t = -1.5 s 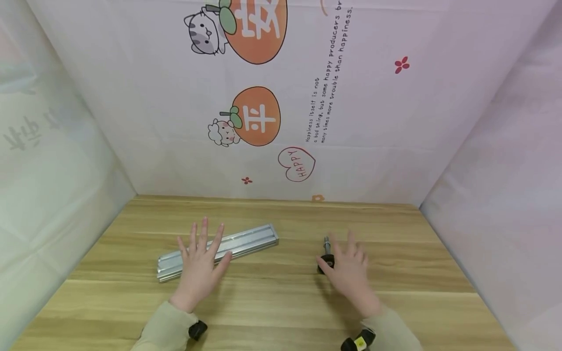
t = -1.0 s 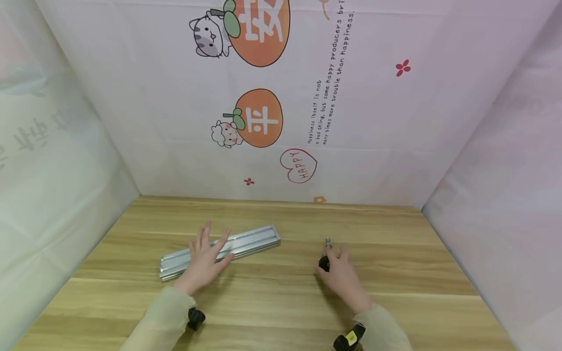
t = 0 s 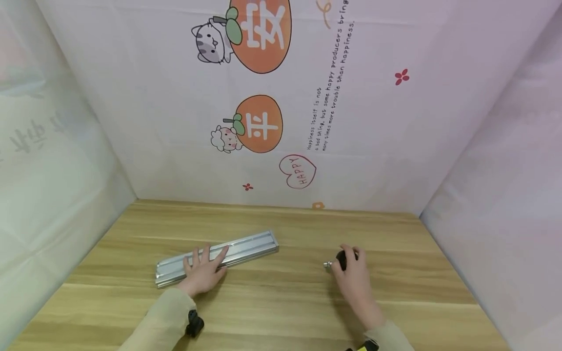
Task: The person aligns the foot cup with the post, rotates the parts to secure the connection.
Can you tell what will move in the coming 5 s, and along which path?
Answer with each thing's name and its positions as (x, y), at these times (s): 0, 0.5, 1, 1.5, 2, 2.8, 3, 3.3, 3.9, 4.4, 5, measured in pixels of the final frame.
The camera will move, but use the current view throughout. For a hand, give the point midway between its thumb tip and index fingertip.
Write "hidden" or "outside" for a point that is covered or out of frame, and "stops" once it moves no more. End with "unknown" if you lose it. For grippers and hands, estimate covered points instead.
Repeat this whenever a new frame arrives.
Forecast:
silver aluminum post: (219, 257) (219, 257) (218, 258) (219, 257) (244, 242) (297, 226) (310, 232) (318, 246) (315, 250) stops
black foot cup with threaded stem: (340, 261) (344, 278) (345, 292) (358, 289) (363, 291) (360, 289) (362, 288) (364, 288) (361, 287) (358, 279) (376, 201)
right hand: (344, 253) (355, 267) (356, 277) (368, 277) (372, 280) (365, 277) (367, 276) (373, 278) (369, 277) (370, 271) (391, 183)

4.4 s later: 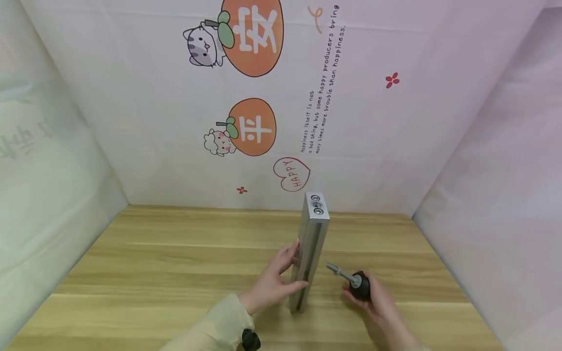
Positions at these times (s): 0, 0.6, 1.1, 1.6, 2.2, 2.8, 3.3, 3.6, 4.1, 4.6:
black foot cup with threaded stem: (353, 281) (369, 202) (355, 174) (348, 165) (333, 166) (328, 170) (327, 169) (327, 168) stops
right hand: (364, 272) (383, 185) (369, 149) (354, 141) (327, 150) (319, 153) (318, 153) (316, 150) (333, 146) (336, 147)

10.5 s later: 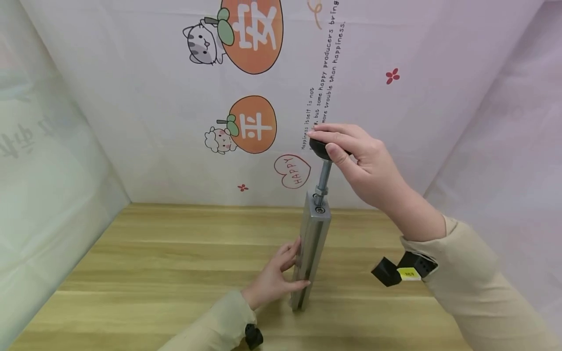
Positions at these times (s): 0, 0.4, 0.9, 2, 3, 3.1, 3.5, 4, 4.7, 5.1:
right hand: (325, 141) (319, 147) (329, 140) (334, 147) (321, 144) (321, 144) (319, 143) (328, 142) (338, 149) (329, 149)

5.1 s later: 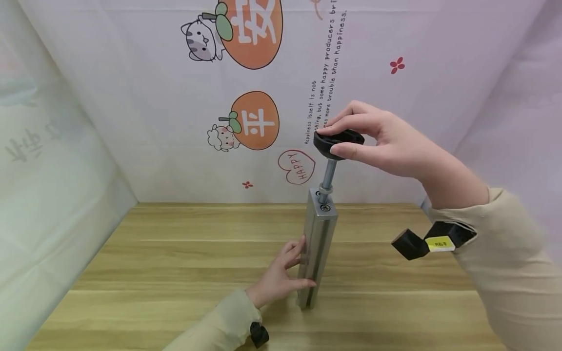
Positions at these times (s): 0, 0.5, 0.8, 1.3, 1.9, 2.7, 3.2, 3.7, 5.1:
right hand: (330, 144) (326, 140) (324, 139) (326, 141) (338, 128) (329, 142) (325, 142) (323, 143) (332, 140)

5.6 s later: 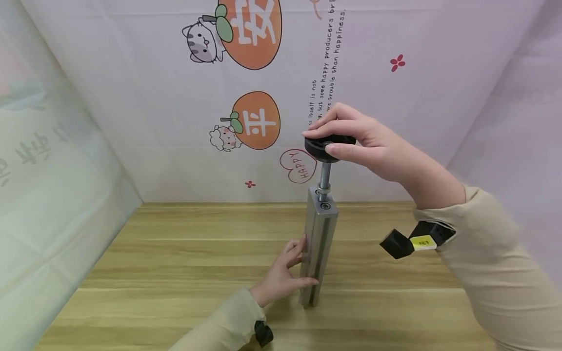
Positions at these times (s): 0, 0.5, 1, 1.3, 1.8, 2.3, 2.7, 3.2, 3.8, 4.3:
right hand: (323, 144) (321, 141) (321, 140) (322, 136) (325, 142) (320, 142) (328, 135) (326, 140) (329, 132) (344, 129)

